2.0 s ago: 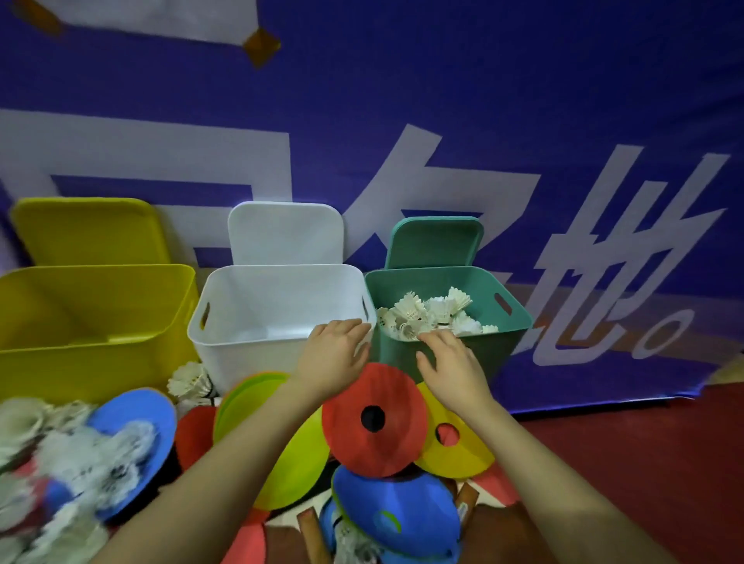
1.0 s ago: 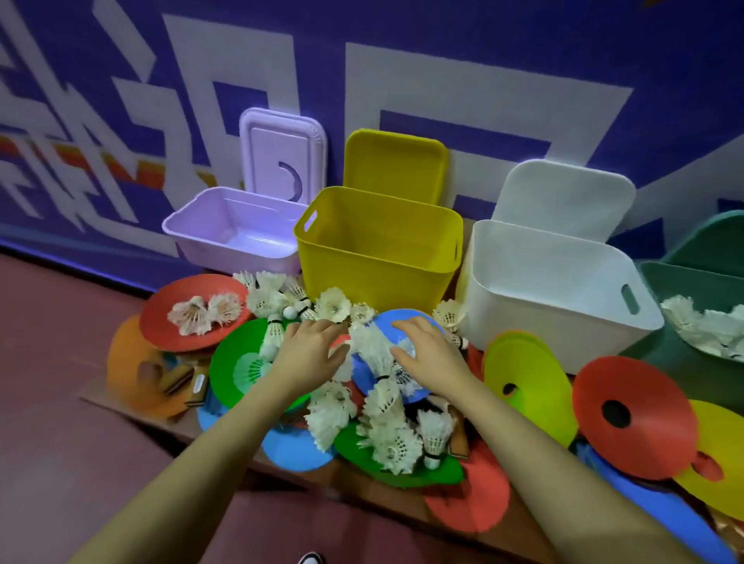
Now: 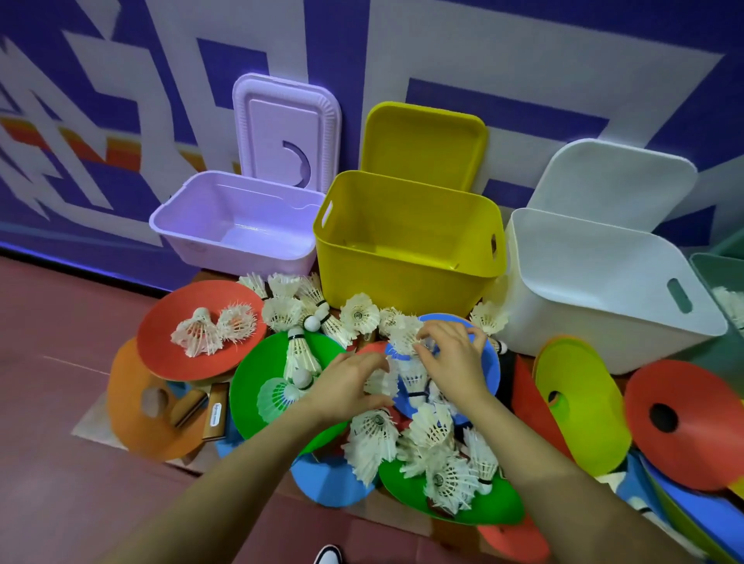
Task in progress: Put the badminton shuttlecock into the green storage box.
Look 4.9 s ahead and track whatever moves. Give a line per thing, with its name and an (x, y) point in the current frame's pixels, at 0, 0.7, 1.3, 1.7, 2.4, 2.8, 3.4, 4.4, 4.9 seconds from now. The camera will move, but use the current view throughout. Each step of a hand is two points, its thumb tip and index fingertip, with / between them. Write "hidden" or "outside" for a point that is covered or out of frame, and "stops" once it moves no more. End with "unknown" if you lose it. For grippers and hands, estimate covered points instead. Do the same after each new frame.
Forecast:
white feather shuttlecock: (380, 381) (466, 354) (722, 386) outside outside hidden hidden hidden hidden
white feather shuttlecock: (406, 336) (517, 331) outside outside outside outside hidden hidden hidden
left hand: (396, 397)/(389, 366) (482, 369)/(466, 313) (742, 409)/(732, 342) outside outside outside outside (480, 394)/(465, 359) (398, 413)/(373, 401)
right hand: (416, 341)/(416, 338) (547, 334)/(548, 334) outside outside outside outside outside (541, 379)/(522, 350) (408, 359)/(395, 332)

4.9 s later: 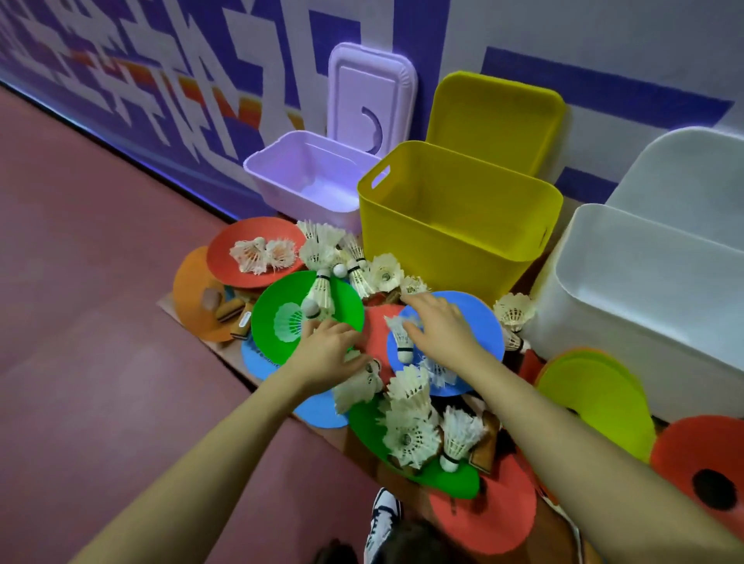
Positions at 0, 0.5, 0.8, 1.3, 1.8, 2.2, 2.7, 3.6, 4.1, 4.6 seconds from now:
white feather shuttlecock: (362, 381) (359, 374) (363, 365) (494, 346) outside outside outside hidden hidden hidden
white shuttlecock with black band: (401, 337) (411, 326) (422, 339) (546, 347) outside outside outside hidden hidden hidden
left hand: (373, 356)/(364, 345) (372, 370)/(376, 363) (375, 349)/(377, 349) (497, 321)/(492, 315) outside outside outside outside (601, 388)/(578, 374) (419, 340)/(420, 333)
right hand: (404, 317)/(402, 292) (412, 314)/(408, 308) (422, 329)/(419, 322) (567, 343)/(557, 328) outside outside outside outside (677, 396)/(664, 367) (450, 343)/(452, 320)

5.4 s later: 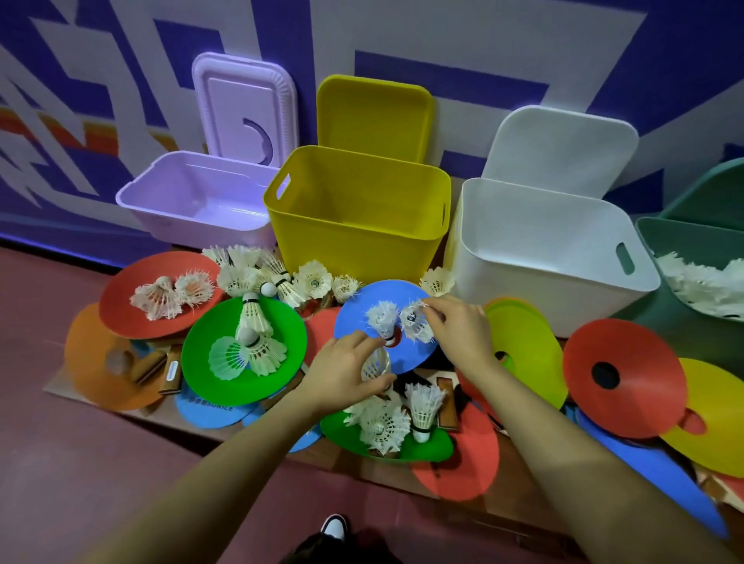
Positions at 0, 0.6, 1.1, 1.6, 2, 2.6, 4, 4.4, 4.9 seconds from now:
white feather shuttlecock: (374, 364) (513, 306) (729, 268) (722, 271) (722, 284) hidden hidden hidden hidden
frayed white shuttlecock: (416, 322) (581, 307) outside outside outside hidden hidden hidden hidden
white feather shuttlecock: (312, 280) (312, 280) (312, 280) (312, 280) (312, 280) (312, 280) (316, 280) (320, 276) (329, 262)
small frayed white shuttlecock: (382, 319) (382, 319) (382, 319) (382, 319) (382, 319) (382, 319) (375, 310) (369, 295) (384, 288)
left hand: (396, 373)/(386, 339) (540, 319)/(514, 285) (741, 274)/(740, 237) outside/(739, 260) (723, 288)/(717, 266) (691, 301)/(670, 272) (323, 290)/(314, 253) (326, 291)/(313, 254) (339, 270)/(319, 242)
right hand: (425, 304)/(422, 301) (591, 291)/(582, 276) outside outside outside/(743, 288) (725, 316)/(708, 296) (375, 306)/(374, 308) (370, 291)/(370, 292) (386, 289)/(385, 289)

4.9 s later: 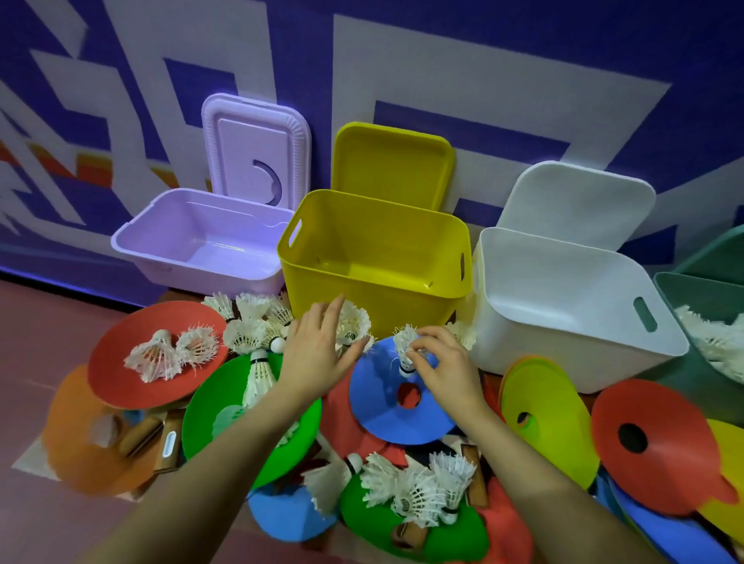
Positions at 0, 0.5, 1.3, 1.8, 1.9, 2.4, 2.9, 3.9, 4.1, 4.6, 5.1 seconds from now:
white feather shuttlecock: (351, 323) (573, 373) outside outside (729, 294) (742, 306) hidden hidden hidden hidden hidden
small frayed white shuttlecock: (407, 349) (612, 390) outside outside outside outside hidden hidden hidden hidden hidden
small ragged white shuttlecock: (359, 342) (359, 342) (359, 342) (359, 342) (359, 342) (359, 342) (359, 342) (359, 342) (359, 342) (354, 346) (378, 336)
left hand: (364, 334)/(340, 300) (572, 374)/(529, 324) outside outside (732, 309)/(735, 279) (742, 303)/(733, 272) outside/(719, 310) (353, 351)/(344, 320) (333, 349)/(322, 313) (338, 346)/(328, 305) (348, 354)/(333, 317)
right hand: (411, 351)/(409, 351) (603, 392)/(601, 388) outside outside outside outside outside (399, 337)/(397, 312) (361, 347)/(368, 316) (348, 352)/(353, 346) (376, 345)/(378, 322)

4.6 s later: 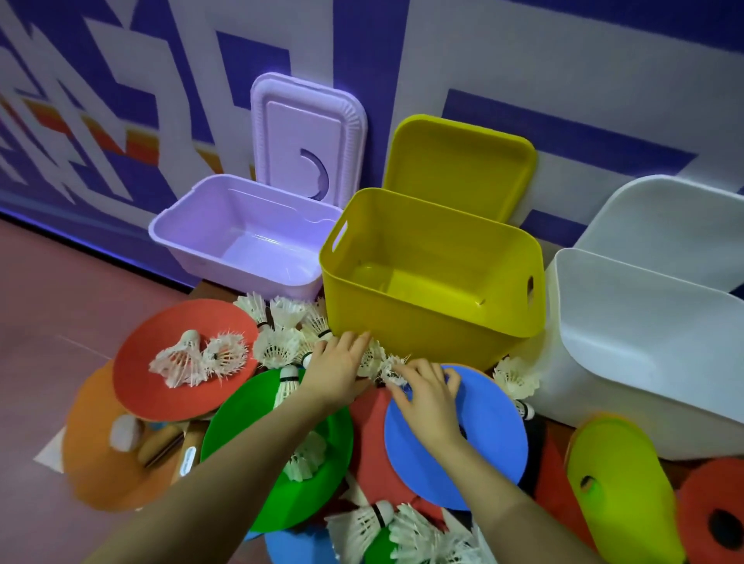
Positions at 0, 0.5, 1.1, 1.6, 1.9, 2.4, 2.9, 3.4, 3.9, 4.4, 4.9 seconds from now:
cream feather shuttlecock: (370, 359) (386, 357) (674, 488) outside outside outside outside outside hidden hidden hidden
small ragged white shuttlecock: (394, 371) (428, 373) outside outside outside outside hidden hidden hidden hidden hidden
left hand: (377, 371)/(370, 322) (389, 387)/(375, 340) (700, 538)/(642, 443) outside outside outside outside outside outside outside outside/(461, 546)
right hand: (388, 380)/(392, 371) (425, 385)/(428, 355) outside outside outside outside outside outside outside outside/(715, 554) outside

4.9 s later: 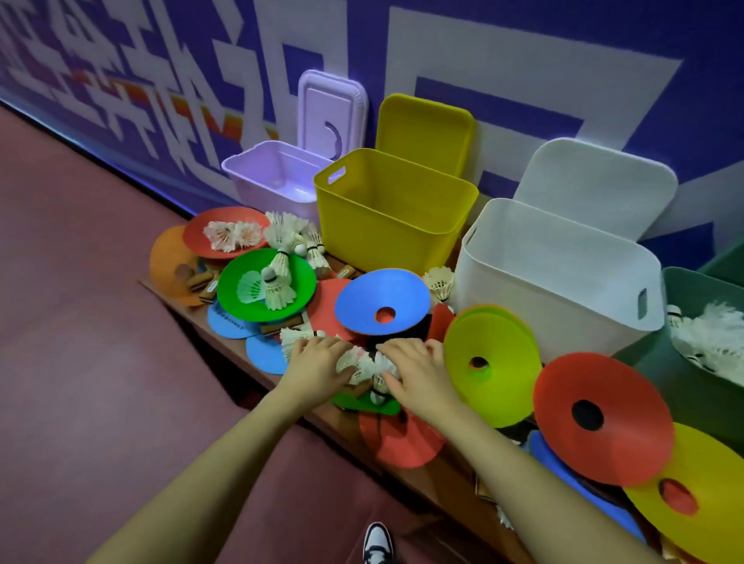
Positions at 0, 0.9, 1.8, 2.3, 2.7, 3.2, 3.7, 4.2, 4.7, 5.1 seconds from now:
wide white feather shuttlecock: (355, 365) (352, 372) (500, 346) outside outside outside outside hidden hidden hidden
white shuttlecock with black band: (382, 374) (381, 362) (543, 349) outside outside outside outside hidden hidden hidden
left hand: (357, 364)/(353, 341) (350, 348)/(355, 350) (502, 321)/(497, 319) outside outside outside outside outside (678, 367)/(646, 333) (493, 327)/(480, 303)
right hand: (384, 379)/(379, 354) (382, 372)/(376, 362) (567, 351)/(561, 338) outside outside outside outside outside (729, 387)/(710, 361) (554, 338)/(547, 320)

